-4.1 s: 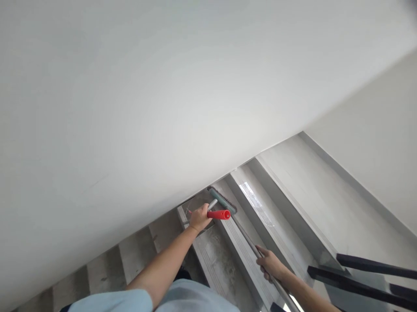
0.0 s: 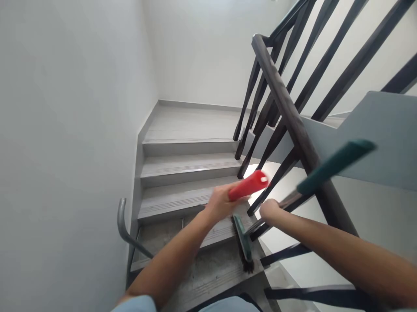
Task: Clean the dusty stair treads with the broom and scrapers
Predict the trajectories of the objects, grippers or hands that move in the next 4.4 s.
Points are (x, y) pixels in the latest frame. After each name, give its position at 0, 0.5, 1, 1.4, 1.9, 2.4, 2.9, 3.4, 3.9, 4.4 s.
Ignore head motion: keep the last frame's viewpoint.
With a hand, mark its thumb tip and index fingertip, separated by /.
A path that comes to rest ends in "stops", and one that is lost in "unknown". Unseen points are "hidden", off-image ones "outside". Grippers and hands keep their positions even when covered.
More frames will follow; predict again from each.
green broom with metal pole: hidden (263, 199) (284, 184) (287, 187) (283, 187) (292, 183) (281, 187) (277, 167) (309, 164) (306, 176)
red-handled scraper: (238, 191) (285, 163) (328, 166) (311, 176) (303, 169) (324, 169) (327, 161) (288, 142) (301, 137) (352, 140)
left hand: (246, 197)/(240, 197) (303, 181)/(297, 172) (325, 175)/(316, 161) (312, 183)/(313, 173) (313, 178)/(307, 171) (324, 178)/(320, 169) (324, 171)/(317, 162) (297, 147)/(289, 142) (309, 144)/(301, 141) (351, 149)/(337, 140)

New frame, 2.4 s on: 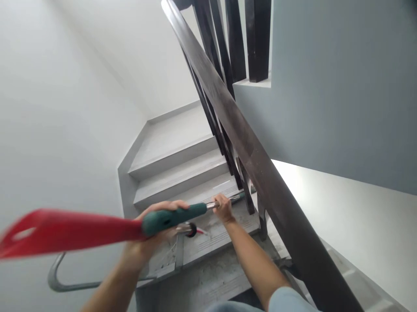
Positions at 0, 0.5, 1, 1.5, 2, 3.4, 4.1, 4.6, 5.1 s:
green broom with metal pole: (210, 205) (187, 218) (217, 174) (191, 187) (198, 204) (192, 216) (197, 216) (182, 233) (232, 206)
red-handled scraper: (127, 230) (100, 228) (175, 154) (152, 156) (79, 189) hidden (113, 228) outside (167, 232)
left hand: (176, 224)/(175, 207) (154, 222)/(156, 202) (194, 155)/(191, 148) (176, 158)/(174, 153) (131, 192)/(135, 168) unknown
right hand: (216, 199)/(215, 207) (191, 213)/(191, 217) (221, 177)/(219, 179) unknown

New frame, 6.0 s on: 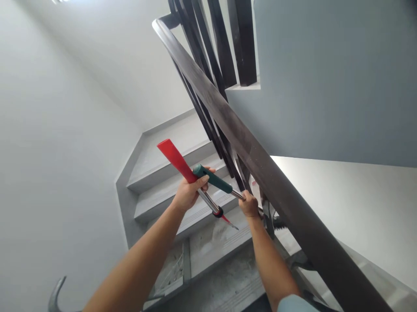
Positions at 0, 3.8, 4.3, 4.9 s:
green broom with metal pole: (237, 194) outside (198, 282) (262, 257)
red-handled scraper: (192, 179) hidden outside (220, 252)
right hand: (245, 195)/(242, 197) outside (209, 273)/(211, 281) (264, 253)/(266, 257)

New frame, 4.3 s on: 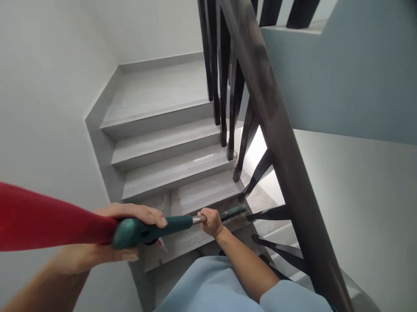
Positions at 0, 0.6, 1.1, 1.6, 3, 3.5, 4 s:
green broom with metal pole: (198, 219) (248, 209) (253, 199) (254, 198) (239, 192) stops
red-handled scraper: (98, 231) (225, 199) (221, 202) (220, 197) (198, 182) (199, 178) (202, 177)
left hand: (147, 246)/(159, 221) (240, 219)/(242, 204) (241, 218)/(245, 205) (243, 212)/(246, 197) (215, 189)/(212, 177) (215, 183)/(210, 175) (218, 183)/(213, 176)
right hand: (199, 216)/(200, 221) (244, 208)/(244, 210) (248, 194)/(248, 198) (249, 194)/(248, 199) (239, 193)/(237, 193) stops

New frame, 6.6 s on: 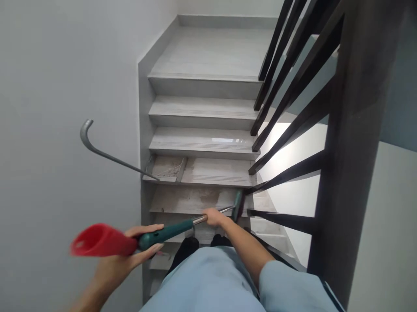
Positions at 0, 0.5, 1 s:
green broom with metal pole: (199, 220) (196, 229) (195, 231)
red-handled scraper: (124, 245) (123, 268) (130, 266)
left hand: (152, 247)/(152, 230) (156, 262)/(154, 243) (153, 268)/(154, 252)

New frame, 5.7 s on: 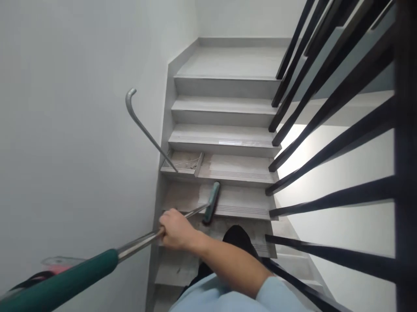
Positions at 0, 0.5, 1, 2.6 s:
green broom with metal pole: (151, 237) (152, 229) (111, 259) (222, 186)
red-handled scraper: hidden hidden outside (259, 198)

